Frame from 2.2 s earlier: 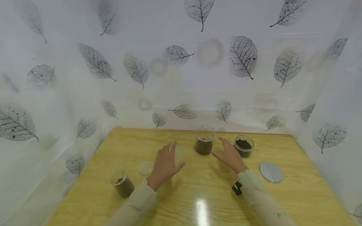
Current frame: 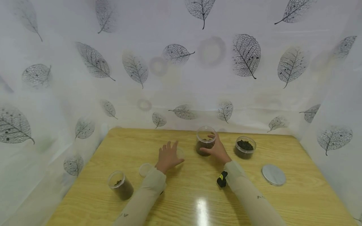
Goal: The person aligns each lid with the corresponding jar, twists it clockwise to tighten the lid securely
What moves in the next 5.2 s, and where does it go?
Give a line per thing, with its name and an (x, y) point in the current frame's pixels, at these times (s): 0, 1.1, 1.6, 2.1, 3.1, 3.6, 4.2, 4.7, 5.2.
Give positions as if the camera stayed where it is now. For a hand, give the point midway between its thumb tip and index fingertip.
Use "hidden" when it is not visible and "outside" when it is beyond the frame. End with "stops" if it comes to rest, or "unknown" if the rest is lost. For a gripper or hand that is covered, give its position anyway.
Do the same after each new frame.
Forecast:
wide clear jar with dark contents: (205, 142) (205, 141) (205, 141) (205, 141) (209, 141) (211, 142) (215, 146) (218, 153) (219, 158)
large clear plastic lid: (178, 154) (179, 155) (179, 154) (180, 153) (180, 153) (180, 154) (183, 155) (186, 156) (190, 159)
left hand: (181, 151) (181, 155) (182, 154) (183, 150) (183, 151) (183, 153) (186, 154) (190, 153) (195, 157)
right hand: (206, 140) (205, 140) (206, 140) (205, 140) (208, 140) (211, 141) (215, 145) (218, 152) (218, 160)

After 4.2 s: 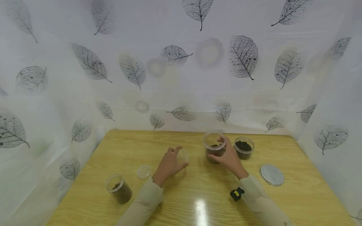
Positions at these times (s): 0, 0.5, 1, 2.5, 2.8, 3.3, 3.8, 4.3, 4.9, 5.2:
wide clear jar with dark contents: (214, 148) (217, 154) (218, 160) (216, 175) stops
large clear plastic lid: (182, 157) (185, 158) (189, 161) (213, 173) (214, 173) (214, 173) (213, 173) (212, 174) (211, 176) (210, 176)
left hand: (185, 156) (189, 155) (194, 159) (216, 172) (217, 172) (217, 173) (216, 173) (215, 174) (213, 176) (213, 177)
right hand: (214, 146) (216, 153) (217, 161) (214, 176) (215, 176) unknown

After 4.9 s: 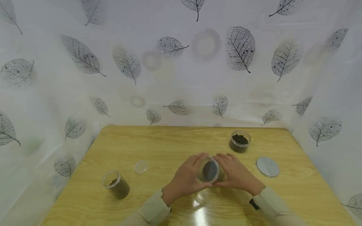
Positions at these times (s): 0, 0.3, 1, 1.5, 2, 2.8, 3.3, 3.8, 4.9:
left hand: (210, 170) (209, 171) (206, 172) (204, 173) (204, 173) (205, 173) (206, 172) (206, 175) (203, 175)

